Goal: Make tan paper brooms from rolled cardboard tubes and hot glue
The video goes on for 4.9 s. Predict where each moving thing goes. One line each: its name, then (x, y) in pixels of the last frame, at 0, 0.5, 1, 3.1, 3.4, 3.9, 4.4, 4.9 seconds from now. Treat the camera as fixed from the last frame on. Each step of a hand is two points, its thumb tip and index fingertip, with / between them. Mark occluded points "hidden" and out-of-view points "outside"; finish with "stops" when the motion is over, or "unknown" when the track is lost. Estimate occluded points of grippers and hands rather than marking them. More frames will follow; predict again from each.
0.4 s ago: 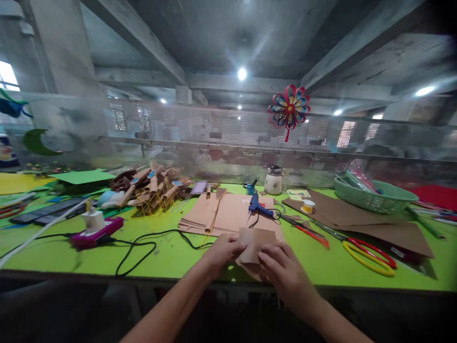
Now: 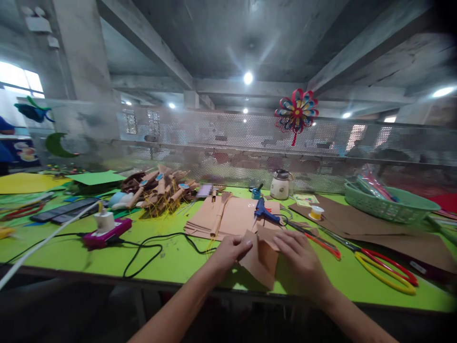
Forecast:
brown paper sheet: (258, 261) (265, 256) (264, 257) (270, 257) (271, 268) (271, 272) stops
small brown paper offcut: (269, 236) (303, 232) (313, 229) stops
left hand: (254, 243)/(256, 250) (252, 241)/(254, 246) (254, 242)/(255, 248) (262, 234)/(257, 240) (267, 247)/(258, 254) (265, 254)/(262, 256) stops
right hand: (284, 253)/(272, 239) (295, 236)/(291, 230) (283, 242)/(279, 257) (282, 250)/(281, 257) (279, 255)/(283, 262) stops

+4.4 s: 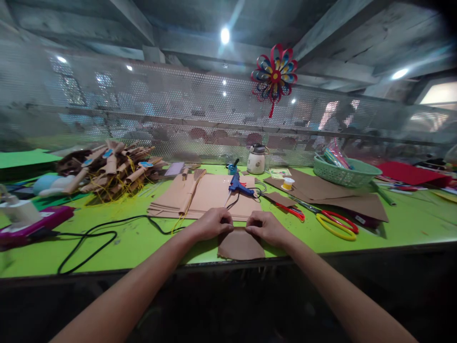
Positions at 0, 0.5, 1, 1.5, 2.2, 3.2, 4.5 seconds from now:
brown paper sheet: (240, 244) (240, 244) (241, 243) (241, 244) (242, 244) (240, 235) (245, 236)
left hand: (232, 228)/(232, 229) (232, 229)/(231, 230) (230, 229)/(231, 232) (234, 227)/(236, 232) (237, 227)/(235, 230) (233, 220)/(221, 228) (241, 220)/(242, 215)
right hand: (248, 229)/(248, 231) (248, 230)/(250, 232) (249, 228)/(250, 234) (251, 231)/(251, 234) (246, 225)/(244, 225) (250, 215)/(249, 224) (250, 221)/(249, 213)

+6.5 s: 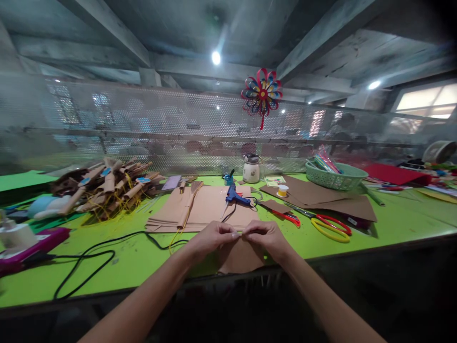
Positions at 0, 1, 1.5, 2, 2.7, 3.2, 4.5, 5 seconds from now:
brown paper sheet: (241, 255) (241, 256) (241, 255) (242, 253) (243, 252) (238, 238) (233, 234) (241, 234)
left hand: (241, 235)/(233, 245) (244, 237)/(242, 244) (244, 235)/(248, 242) unknown
right hand: (246, 238)/(244, 234) (247, 238)/(246, 236) (247, 238)/(246, 234) (250, 235)/(248, 231) (251, 233)/(249, 226) (247, 232)/(247, 217) (241, 218)/(238, 218) (249, 221)/(247, 218)

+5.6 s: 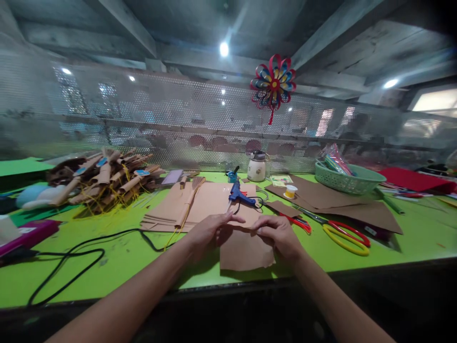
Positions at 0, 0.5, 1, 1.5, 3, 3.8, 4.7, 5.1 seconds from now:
brown paper sheet: (246, 250) (249, 260) (245, 259) stops
left hand: (234, 213)/(242, 221) (242, 238)/(238, 251) (242, 243)/(237, 247) (247, 242)/(237, 250) stops
right hand: (258, 232)/(255, 230) (255, 238)/(252, 238) (255, 238)/(250, 237) (247, 238)/(248, 241) (248, 235)/(251, 241) (252, 229)/(254, 239) (250, 231)/(261, 243) (248, 235)/(257, 242)

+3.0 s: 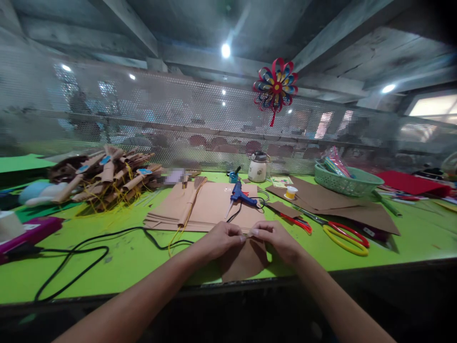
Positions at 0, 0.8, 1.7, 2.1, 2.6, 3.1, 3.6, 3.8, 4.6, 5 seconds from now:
brown paper sheet: (244, 258) (243, 258) (245, 259) (246, 258) (246, 260) (252, 253) (254, 254) (254, 255) (254, 255) (251, 259)
right hand: (251, 234)/(253, 240) (255, 228)/(257, 238) (253, 230)/(263, 242) (251, 233)/(259, 241) (249, 237)/(252, 240) (255, 232)/(258, 236) (256, 232)/(260, 235) (256, 232)/(260, 236) (252, 234)/(258, 243) (250, 240)/(251, 246)

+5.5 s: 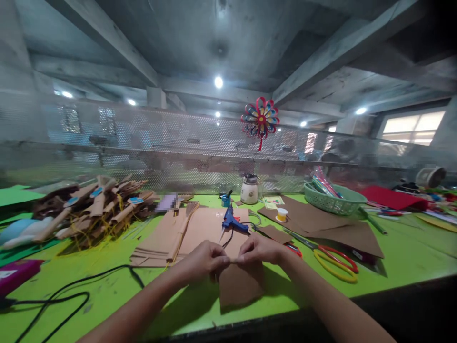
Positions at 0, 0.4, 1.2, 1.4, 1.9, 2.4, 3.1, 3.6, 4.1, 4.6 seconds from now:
brown paper sheet: (241, 283) (240, 267) (239, 273) (238, 272) (236, 271) (237, 274) (237, 276) (238, 277) (237, 269) (237, 266)
left hand: (233, 259)/(223, 270) (231, 246)/(223, 258) (231, 258)/(229, 265) (231, 255)/(228, 263) (233, 253)/(225, 264) (234, 254)/(229, 264) (233, 256)/(227, 264) (235, 258)/(230, 265) (231, 253)/(226, 260) (226, 251)/(227, 254)
right hand: (240, 261)/(243, 267) (237, 248)/(242, 255) (237, 256)/(241, 265) (236, 254)/(243, 263) (235, 254)/(246, 262) (235, 252)/(247, 260) (236, 257)/(243, 265) (234, 257)/(240, 264) (238, 252)/(241, 258) (243, 249)/(241, 249)

